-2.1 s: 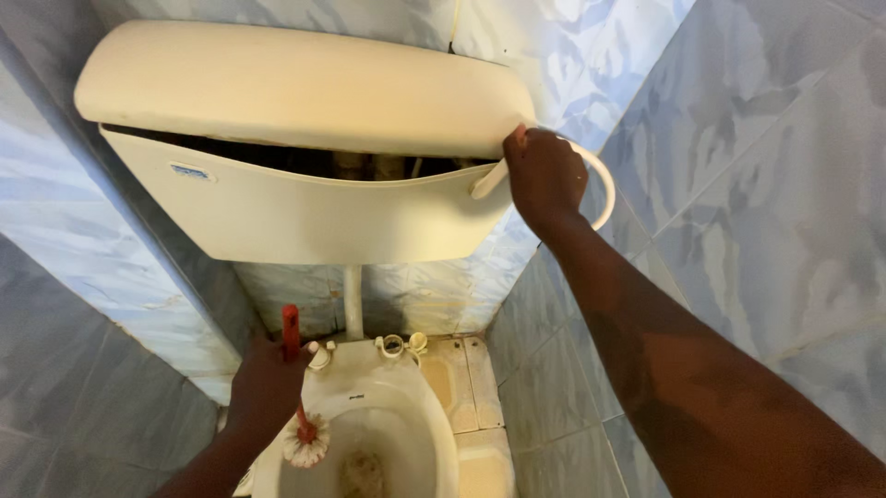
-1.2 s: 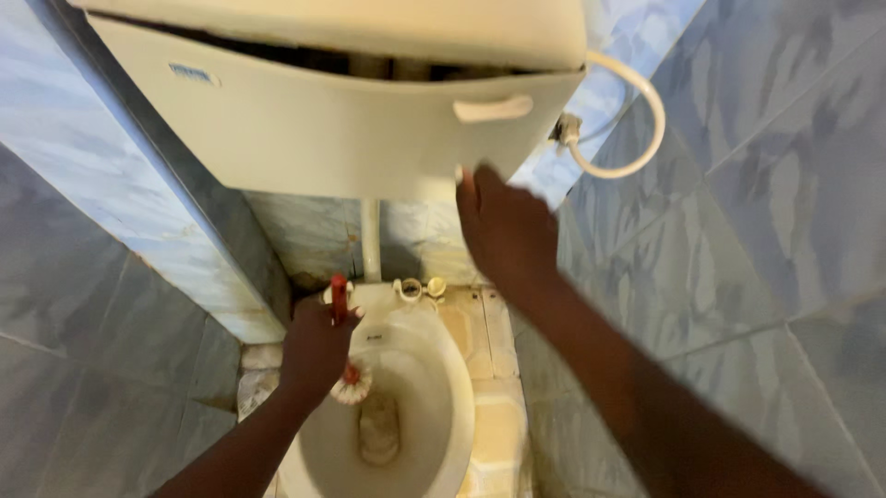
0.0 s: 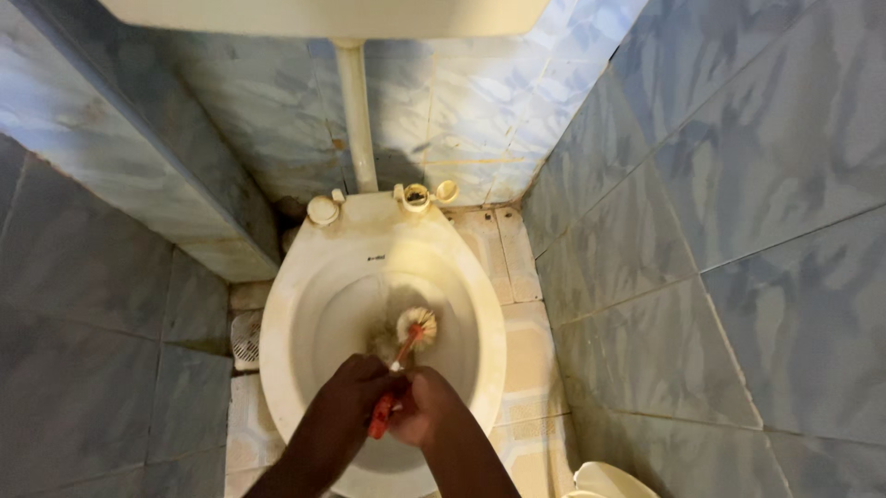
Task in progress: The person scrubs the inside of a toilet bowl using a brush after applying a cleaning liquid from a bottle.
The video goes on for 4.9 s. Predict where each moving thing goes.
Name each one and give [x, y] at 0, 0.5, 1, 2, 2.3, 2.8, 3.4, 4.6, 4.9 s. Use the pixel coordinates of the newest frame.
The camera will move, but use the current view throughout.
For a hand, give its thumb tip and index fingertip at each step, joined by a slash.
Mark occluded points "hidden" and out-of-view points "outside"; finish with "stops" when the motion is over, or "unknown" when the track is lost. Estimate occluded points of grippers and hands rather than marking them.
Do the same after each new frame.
red toilet brush with white bristles: [400, 360] [391, 359] [393, 354] [386, 360] [381, 339] [373, 353] [395, 342] [390, 353] [395, 394]
left hand: [387, 408]/[403, 385] [345, 327]/[322, 283] [305, 322]/[298, 277] [292, 310]/[286, 267] [289, 305]/[284, 265] [287, 307]/[282, 265] stops
right hand: [396, 370]/[383, 371] [372, 378]/[377, 387] [377, 383]/[381, 394] [391, 376]/[383, 398] [383, 370]/[384, 401] [389, 381]/[403, 399] [390, 373]/[402, 392] [406, 381]/[418, 397] [420, 418]/[440, 425]

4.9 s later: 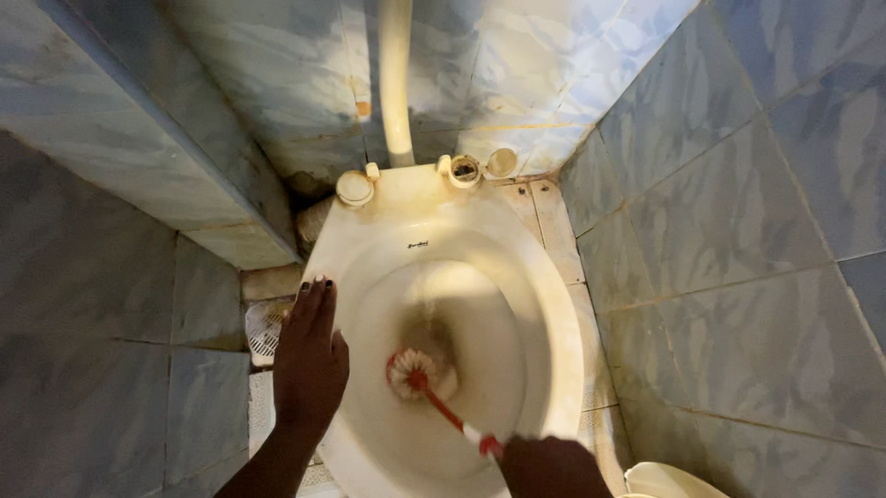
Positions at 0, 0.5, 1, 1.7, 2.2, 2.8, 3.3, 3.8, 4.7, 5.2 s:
red toilet brush with white bristles: [467, 429] [471, 419] [488, 407] [457, 377] [470, 381] [501, 358] [507, 363] [437, 347] [478, 363] [492, 350]
left hand: [334, 334]/[326, 286] [337, 329]/[331, 281] [341, 325]/[333, 277] [342, 330]/[337, 282] [350, 323]/[341, 275] [365, 332]/[355, 286] [356, 333]/[346, 286] stops
right hand: [500, 460]/[523, 466] [514, 442]/[536, 452] [547, 428]/[551, 422] [489, 399]/[512, 412] [502, 399]/[506, 391] [513, 275]/[509, 332] [545, 274]/[547, 313] [423, 335]/[440, 339] [480, 309]/[479, 348] [521, 279]/[516, 289]

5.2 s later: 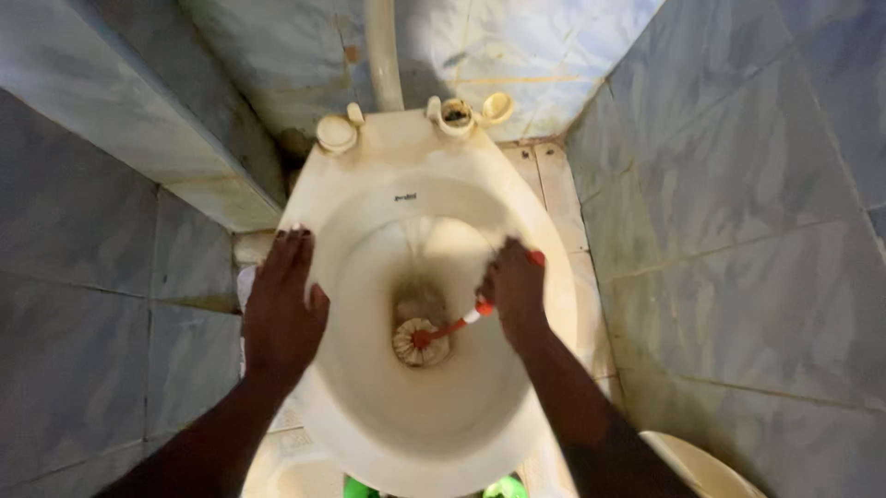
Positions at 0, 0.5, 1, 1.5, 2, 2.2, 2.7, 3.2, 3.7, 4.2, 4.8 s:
red toilet brush with white bristles: [471, 317] [497, 328] [495, 331] [482, 372] [466, 370] [517, 391] [485, 351] [471, 362] [466, 370] [466, 354] [457, 314]
right hand: [505, 242]/[499, 253] [522, 250]/[520, 274] [506, 261]/[512, 301] [574, 303]/[561, 354] [513, 294]/[498, 316] [589, 282]/[597, 332] [505, 269]/[510, 319] [528, 304]/[518, 330] [523, 304]/[519, 342] [485, 285]/[492, 324] [447, 266]/[461, 311]

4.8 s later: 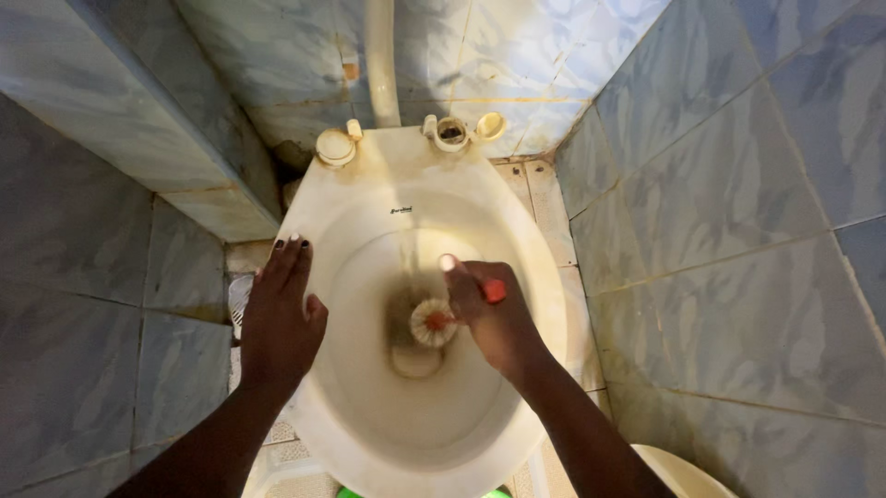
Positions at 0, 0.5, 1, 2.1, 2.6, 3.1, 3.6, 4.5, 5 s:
red toilet brush with white bristles: [460, 311] [459, 317] [443, 329] [458, 327] [458, 343] [452, 346] [427, 344] [468, 348] [476, 355]
right hand: [450, 266]/[464, 309] [476, 230]/[482, 261] [459, 260]/[457, 304] [470, 246]/[467, 268] [463, 263]/[459, 301] [462, 268]/[459, 292] [438, 289]/[429, 323] [467, 277]/[478, 312] [525, 289]/[518, 326]

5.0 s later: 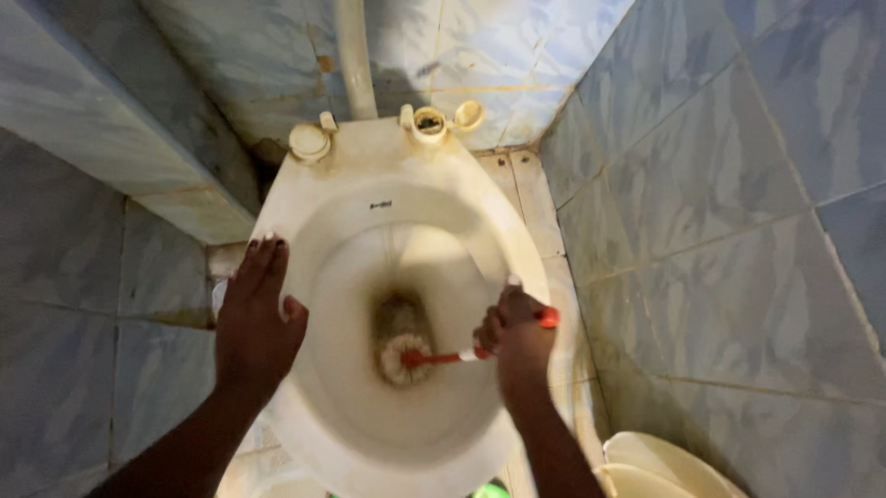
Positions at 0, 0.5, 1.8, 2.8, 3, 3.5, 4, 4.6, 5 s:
red toilet brush with white bristles: [465, 354] [495, 331] [430, 327] [447, 390] [467, 368] [495, 291] [435, 270] [453, 240] [511, 277]
right hand: [516, 285]/[509, 323] [498, 272]/[510, 313] [487, 284]/[476, 319] [540, 336]/[527, 380] [555, 292]/[551, 332] [595, 299]/[580, 317] [530, 222]/[511, 258] [444, 220]/[455, 246] [518, 195]/[535, 235]

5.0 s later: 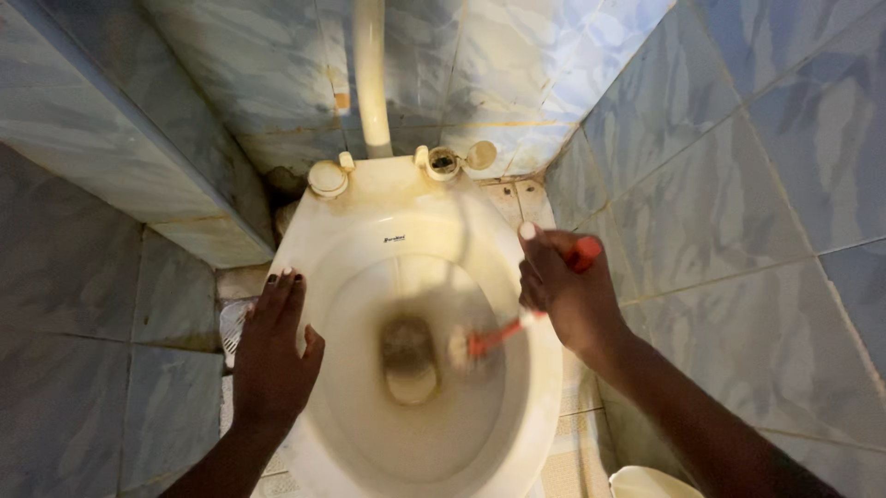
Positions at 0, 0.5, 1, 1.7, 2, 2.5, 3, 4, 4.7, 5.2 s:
red toilet brush with white bristles: [525, 320] [477, 376] [478, 380] [511, 408] [552, 402] [862, 306] [797, 377] [604, 413] [653, 420] outside
left hand: [308, 330]/[297, 276] [311, 334]/[298, 283] [495, 375]/[487, 392] [507, 395]/[494, 393] [513, 379]/[507, 362] [795, 378]/[786, 265] [777, 386]/[790, 351] [639, 429]/[642, 398] [618, 396]/[597, 359] [457, 410]/[417, 312]
right hand: [532, 242]/[548, 281] [528, 293]/[528, 333] [521, 279]/[521, 313] [527, 374]/[537, 377] [551, 381]/[546, 377] outside [843, 359]/[821, 365] [608, 380]/[598, 387] [635, 442]/[622, 464] [614, 451]/[626, 437]

